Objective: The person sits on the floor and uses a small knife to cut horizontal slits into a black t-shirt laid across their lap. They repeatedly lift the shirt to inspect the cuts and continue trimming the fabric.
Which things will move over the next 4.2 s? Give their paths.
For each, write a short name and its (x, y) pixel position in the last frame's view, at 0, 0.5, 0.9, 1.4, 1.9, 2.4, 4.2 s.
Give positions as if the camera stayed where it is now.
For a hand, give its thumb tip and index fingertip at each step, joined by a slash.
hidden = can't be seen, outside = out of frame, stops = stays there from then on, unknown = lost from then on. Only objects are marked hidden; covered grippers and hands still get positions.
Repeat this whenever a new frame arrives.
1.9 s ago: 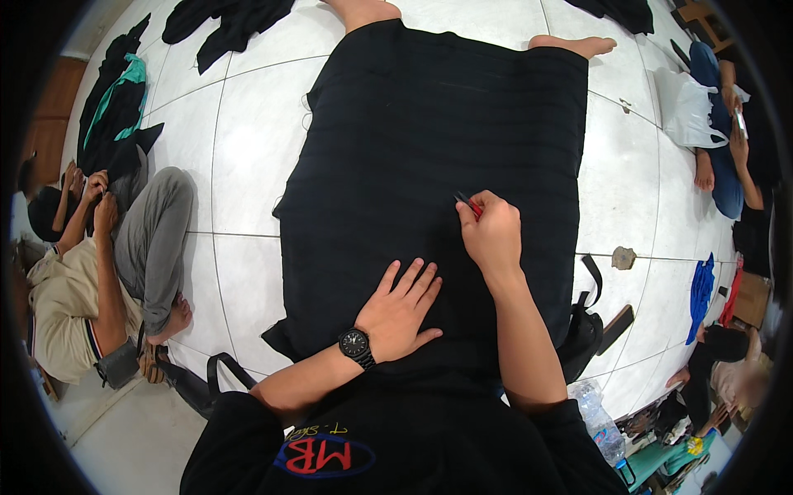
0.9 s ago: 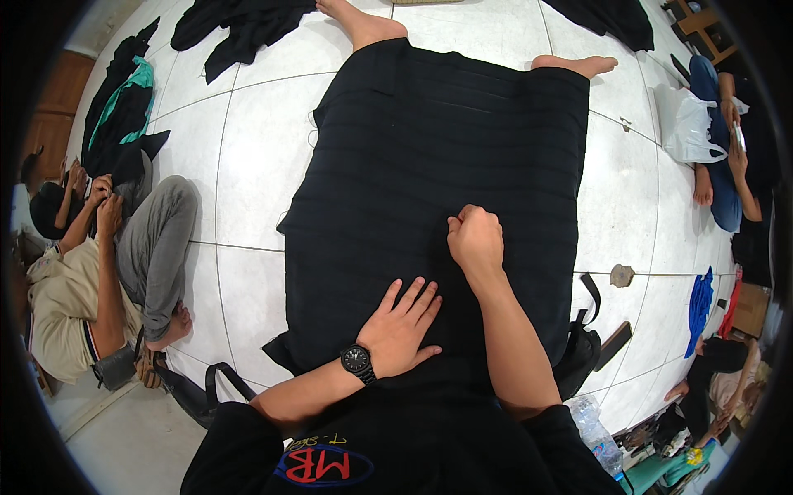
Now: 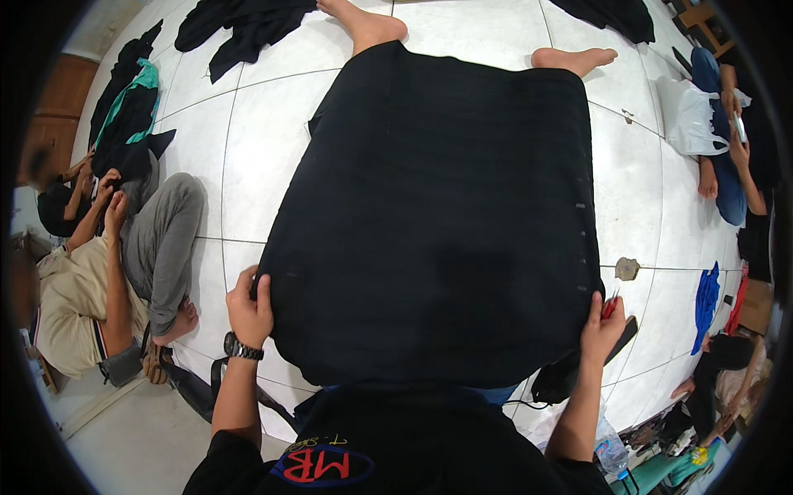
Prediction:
red thread snips: (610, 306) (580, 284) (462, 260) (457, 258) (458, 260) (465, 235) (466, 206)
left hand: (266, 275)/(262, 268) (390, 304)/(381, 261) (448, 331)/(445, 276) (446, 331)/(443, 279) unknown
right hand: (594, 293)/(601, 308) (564, 284)/(572, 279) (458, 263)/(467, 263) (452, 260)/(461, 262) (455, 263)/(463, 262) (460, 236)/(468, 239) (461, 208)/(469, 209)

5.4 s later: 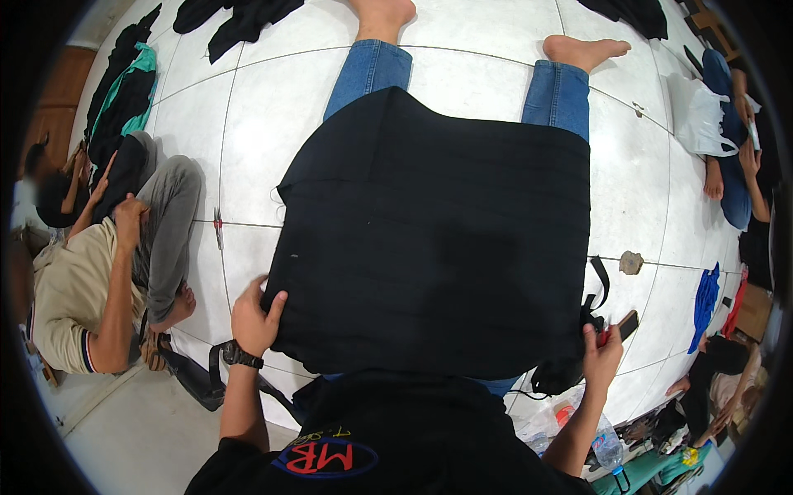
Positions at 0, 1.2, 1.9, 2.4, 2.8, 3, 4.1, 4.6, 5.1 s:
red thread snips: (601, 337) (467, 221) (464, 219) (479, 204) (472, 197) (472, 195) (478, 175) stops
left hand: (279, 289)/(265, 274) (446, 276)/(446, 226) stops
right hand: (592, 325)/(600, 335) (463, 222)/(471, 228) (459, 218)/(467, 224) (470, 204)/(480, 210) (467, 195)/(475, 203) (465, 195)/(475, 202) (472, 174)/(482, 178) stops

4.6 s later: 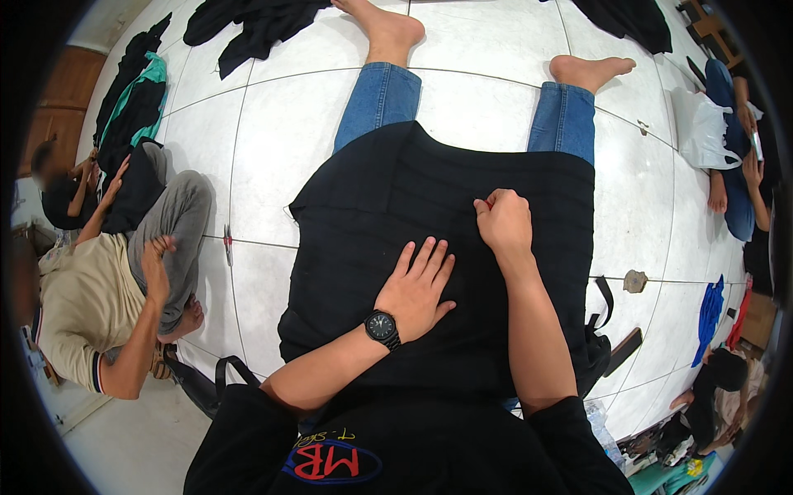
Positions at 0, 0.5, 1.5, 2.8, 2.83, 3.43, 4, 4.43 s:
black t-shirt fabric: hidden hidden (448, 262) (450, 258) (450, 258) (451, 253) (444, 264) (462, 393)
red thread snips: (489, 202) (485, 201) (505, 171) (495, 171) (495, 172) (539, 170) (596, 195) (714, 342)
right hand: (481, 201)/(491, 208) (478, 199)/(486, 205) (497, 167)/(504, 168) (485, 164)/(493, 168) (484, 164)/(492, 169) (521, 165)/(535, 162) (588, 194)/(594, 202) (722, 323)/(705, 337)

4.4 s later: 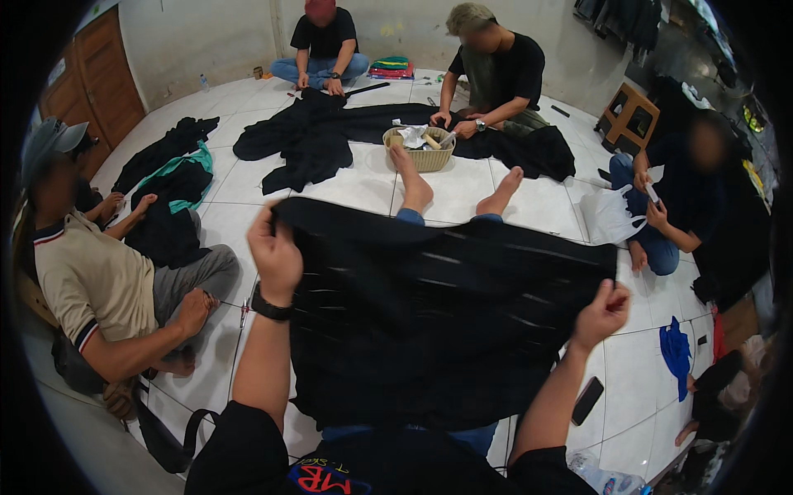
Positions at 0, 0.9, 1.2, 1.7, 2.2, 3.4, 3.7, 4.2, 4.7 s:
black t-shirt fabric: (434, 316) (417, 320) (419, 316) (428, 289) (433, 310) (428, 295) stops
red thread snips: (613, 295) (546, 265) (456, 250) (520, 186) (400, 402) (516, 325) (419, 290) (363, 321) (348, 317)
left hand: (283, 212)/(293, 201) (361, 278)/(346, 263) (328, 354)/(326, 357) (340, 315)/(333, 296) (328, 341)/(335, 355) (353, 326)/(342, 310) (350, 330)/(346, 324) (333, 315)/(335, 324) (330, 308)/(331, 317)
right hand: (610, 280)/(604, 296) (532, 258)/(536, 261) (452, 256)/(460, 253) (513, 186)/(517, 185) (398, 403)/(413, 394) (501, 328)/(513, 331) (409, 295)/(415, 301) (358, 326)/(362, 314) (349, 325)/(352, 314)

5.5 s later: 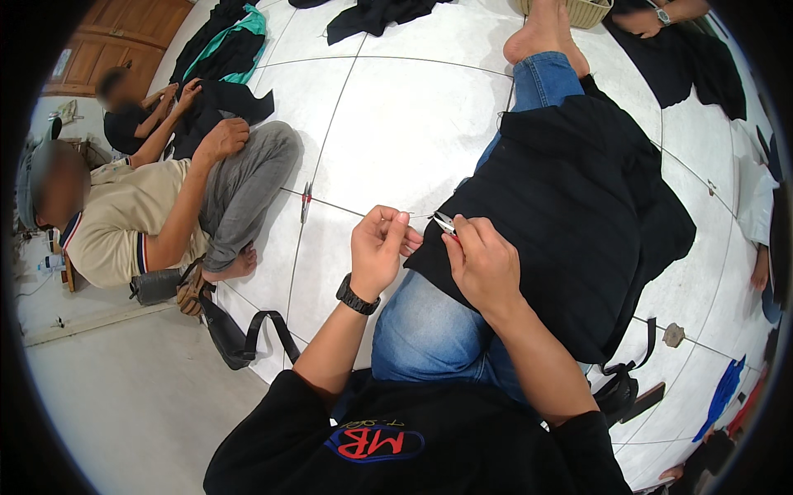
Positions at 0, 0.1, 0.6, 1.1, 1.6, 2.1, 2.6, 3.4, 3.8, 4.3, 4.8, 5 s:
black t-shirt fabric: (560, 225) (561, 226) (566, 225) (567, 227) (570, 225) (571, 226) (573, 229) (556, 229) (543, 269) (540, 263) stops
red thread snips: (450, 229) (450, 228) (492, 222) (455, 228) (447, 220) (460, 201) (462, 202) (577, 353) (544, 436) (489, 245) (463, 256) (454, 256)
left hand: (403, 212)/(406, 221) (403, 211)/(407, 217) (453, 218)/(450, 213) (428, 201)/(430, 208) (423, 201)/(423, 207) (426, 204)/(426, 209) (420, 207)/(421, 212) (440, 241)/(432, 234) (408, 310)/(399, 309) (447, 256)/(443, 235) (434, 237)/(435, 239) (434, 238)/(433, 239)
right hand: (449, 237)/(458, 220) (449, 237)/(458, 219) (473, 223)/(482, 216) (453, 234)/(460, 217) (449, 228)/(457, 213) (461, 211)/(469, 199) (461, 213)/(470, 199) (557, 355)/(577, 335) (547, 426)/(548, 419) (479, 254)/(487, 227) (463, 266)/(467, 247) (458, 265)/(460, 247)

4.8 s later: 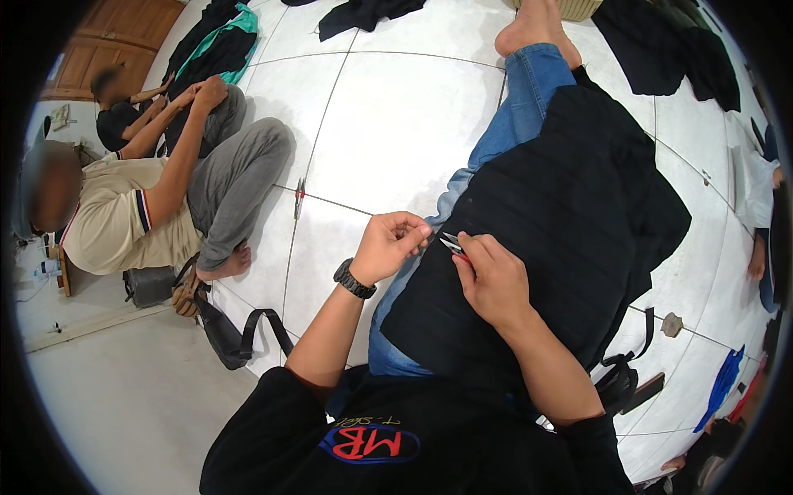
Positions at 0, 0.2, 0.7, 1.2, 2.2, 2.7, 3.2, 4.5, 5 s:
black t-shirt fabric: (539, 247) (539, 246) (540, 247) (541, 246) (537, 249) (545, 243) (552, 239) (554, 238) (544, 242)
red thread snips: (457, 246) (448, 246) (443, 243) (460, 220) (489, 239) (513, 196) (485, 197) (490, 172) (500, 203)
left hand: (428, 228)/(429, 230) (427, 229)/(427, 230) (426, 229)/(425, 231) (424, 226)/(424, 229) (366, 259)/(363, 239) (483, 188)/(468, 177) (452, 174)/(453, 182) (450, 169)/(450, 178) (431, 210)/(429, 204)
right hand: (457, 257)/(462, 236) (452, 255)/(454, 237) (449, 255)/(451, 238) (464, 236)/(467, 217) (478, 243)/(487, 224) (503, 199)/(512, 185) (485, 203)/(488, 189) (493, 185)/(499, 168) (489, 206)/(498, 189)

